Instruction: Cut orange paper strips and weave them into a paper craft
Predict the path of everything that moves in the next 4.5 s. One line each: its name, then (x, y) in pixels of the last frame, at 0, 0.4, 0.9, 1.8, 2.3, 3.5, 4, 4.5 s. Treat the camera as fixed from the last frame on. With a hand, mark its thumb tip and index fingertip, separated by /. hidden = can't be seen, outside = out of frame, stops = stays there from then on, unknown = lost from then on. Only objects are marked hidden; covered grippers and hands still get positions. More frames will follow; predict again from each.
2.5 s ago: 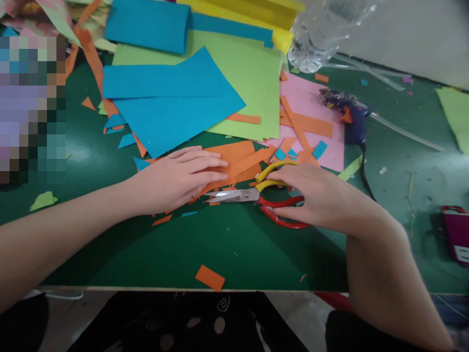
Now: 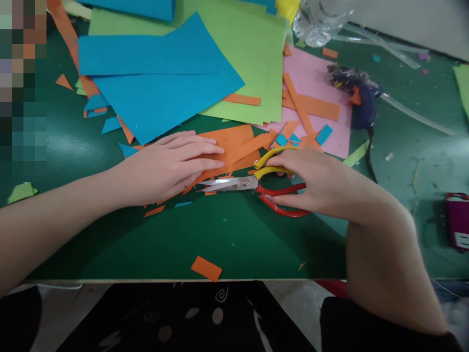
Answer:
red and yellow handled scissors: (256, 182) (257, 182) (257, 182) (262, 182) (268, 179) (295, 125) (289, 129) (289, 130)
right hand: (269, 194)/(260, 172) (269, 194)/(260, 173) (269, 194)/(261, 172) (275, 192)/(268, 171) (278, 190)/(275, 172) (298, 144)/(304, 126) (295, 150)/(293, 129) (294, 150)/(292, 129)

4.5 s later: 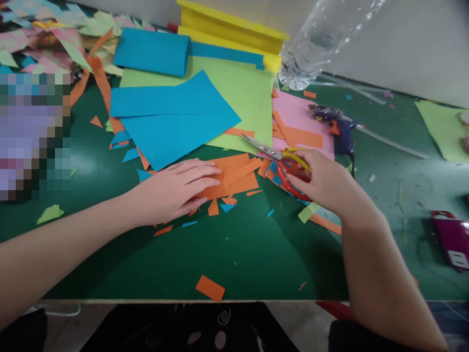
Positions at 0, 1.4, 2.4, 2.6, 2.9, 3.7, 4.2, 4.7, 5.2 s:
red and yellow handled scissors: (281, 156) (280, 157) (280, 157) (280, 156) (280, 156) (280, 156) (279, 159) (276, 166) (286, 154)
wide orange paper piece: (222, 169) (222, 169) (222, 169) (222, 169) (222, 169) (222, 169) (222, 169) (222, 169) (223, 180)
narrow folded orange paper strip: (220, 183) (220, 183) (220, 183) (220, 183) (220, 183) (220, 183) (220, 183) (220, 183) (219, 198)
left hand: (206, 197)/(220, 185) (206, 197)/(220, 184) (206, 198)/(223, 186) (206, 198)/(222, 185) (206, 198)/(222, 184) (205, 198)/(223, 185) (205, 198)/(222, 184) (205, 197)/(219, 184) (206, 207)/(221, 200)
right hand: (286, 173)/(283, 155) (286, 174)/(285, 155) (285, 175)/(286, 154) (286, 175)/(286, 154) (286, 175)/(286, 155) (286, 175)/(285, 155) (286, 179)/(283, 158) (283, 182)/(279, 166) (292, 172)/(294, 153)

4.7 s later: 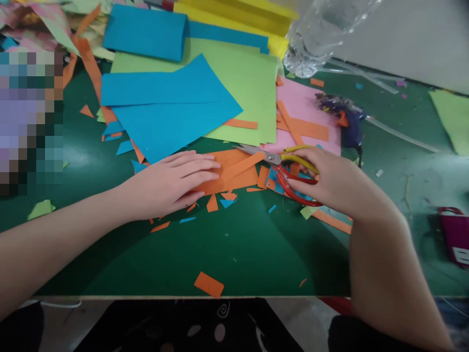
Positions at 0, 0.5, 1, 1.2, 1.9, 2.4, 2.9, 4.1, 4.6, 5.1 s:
red and yellow handled scissors: (279, 159) (290, 147) (298, 140) (298, 140) (293, 139) stops
wide orange paper piece: (221, 165) (222, 174) (213, 183) (211, 177) (211, 172) (213, 170) (209, 162) (257, 124) (150, 157) (102, 177)
narrow folded orange paper strip: (219, 178) (218, 193) (208, 213) stops
left hand: (203, 192)/(218, 178) (205, 202)/(220, 195) (202, 189)/(213, 167) (203, 187)/(211, 162) (205, 192)/(211, 168) (199, 182)/(216, 163) (192, 176)/(208, 175) (201, 199)/(216, 198) (207, 210)/(221, 154) (197, 222)/(212, 147)
right hand: (286, 177)/(282, 160) (297, 166)/(299, 146) (299, 159)/(307, 141) (298, 160)/(305, 142) (296, 159)/(300, 138) (304, 150)/(307, 132) (279, 175)/(279, 149) (312, 148)/(307, 135) (236, 167)/(221, 158) (225, 179)/(207, 171)

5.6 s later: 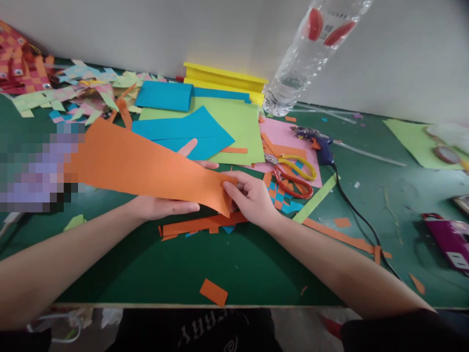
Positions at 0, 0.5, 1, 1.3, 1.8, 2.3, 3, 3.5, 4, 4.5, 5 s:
wide orange paper piece: (150, 170) (166, 160) (163, 161) (160, 158) (159, 154) (165, 152) (204, 132) (215, 133) (222, 136) (227, 134) (226, 135)
left hand: (201, 206)/(199, 140) (195, 179)/(185, 134) (190, 182)/(187, 142) (189, 177)/(186, 143) (188, 172)/(192, 147) (200, 173)/(199, 159) (218, 177)/(221, 172) (221, 179)/(208, 195) (223, 179)/(210, 197) (224, 181)/(209, 198) (224, 179)/(214, 195)
right hand: (223, 184)/(215, 178) (221, 183)/(217, 176) (214, 185)/(212, 179) (211, 200)/(210, 191) (216, 193)/(216, 201) (211, 201)/(212, 201) (210, 196)/(222, 203) (213, 193)/(224, 204) (214, 191)/(219, 202) (213, 190)/(221, 202) (213, 190)/(225, 202)

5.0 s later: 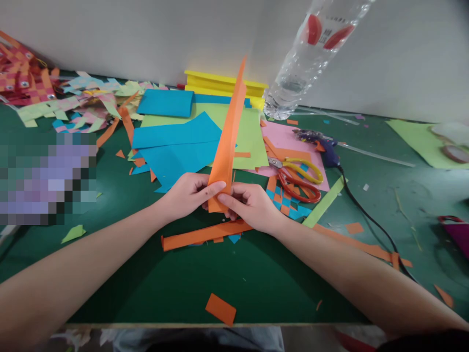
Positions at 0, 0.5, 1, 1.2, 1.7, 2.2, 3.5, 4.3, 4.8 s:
wide orange paper piece: (229, 139) (235, 140) (240, 140) (240, 140) (238, 140) (241, 139) stops

